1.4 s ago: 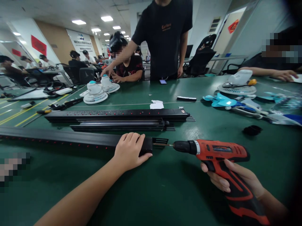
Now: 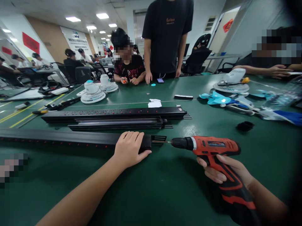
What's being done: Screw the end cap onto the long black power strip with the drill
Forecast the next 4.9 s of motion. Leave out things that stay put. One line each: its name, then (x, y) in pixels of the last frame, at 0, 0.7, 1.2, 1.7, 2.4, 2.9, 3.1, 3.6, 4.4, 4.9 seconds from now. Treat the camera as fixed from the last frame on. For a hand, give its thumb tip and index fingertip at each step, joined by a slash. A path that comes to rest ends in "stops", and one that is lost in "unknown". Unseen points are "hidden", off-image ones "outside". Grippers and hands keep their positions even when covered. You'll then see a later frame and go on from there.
right hand: (215, 156)/(208, 166) (215, 156)/(205, 165) (215, 156)/(204, 165) (214, 155)/(203, 166) (213, 155)/(199, 165) (213, 155)/(198, 164) (213, 155)/(198, 164) (213, 155)/(198, 164) (215, 156)/(200, 161) (214, 156)/(202, 166)

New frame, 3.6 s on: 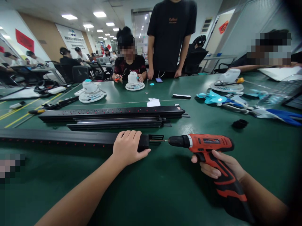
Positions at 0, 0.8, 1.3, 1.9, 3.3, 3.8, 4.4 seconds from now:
right hand: (210, 151)/(195, 161) (212, 153)/(197, 158) (210, 152)/(199, 162) (208, 154)/(195, 155) (210, 153)/(199, 162) stops

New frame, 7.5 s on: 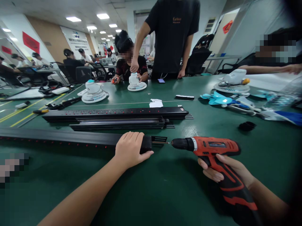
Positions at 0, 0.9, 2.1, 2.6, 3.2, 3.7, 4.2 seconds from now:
right hand: (214, 155)/(204, 166) (214, 152)/(199, 159) (213, 154)/(197, 156) (210, 153)/(198, 156) (210, 154)/(197, 157) (214, 154)/(200, 158) (213, 156)/(201, 163)

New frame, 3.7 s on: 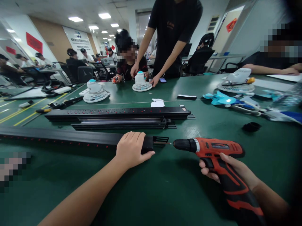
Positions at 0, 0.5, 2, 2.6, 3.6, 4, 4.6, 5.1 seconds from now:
right hand: (217, 155)/(203, 159) (216, 157)/(204, 164) (219, 158)/(209, 167) (217, 156)/(209, 168) (217, 157)/(207, 162) (216, 157)/(206, 162) (217, 157)/(209, 165) (216, 156)/(208, 167)

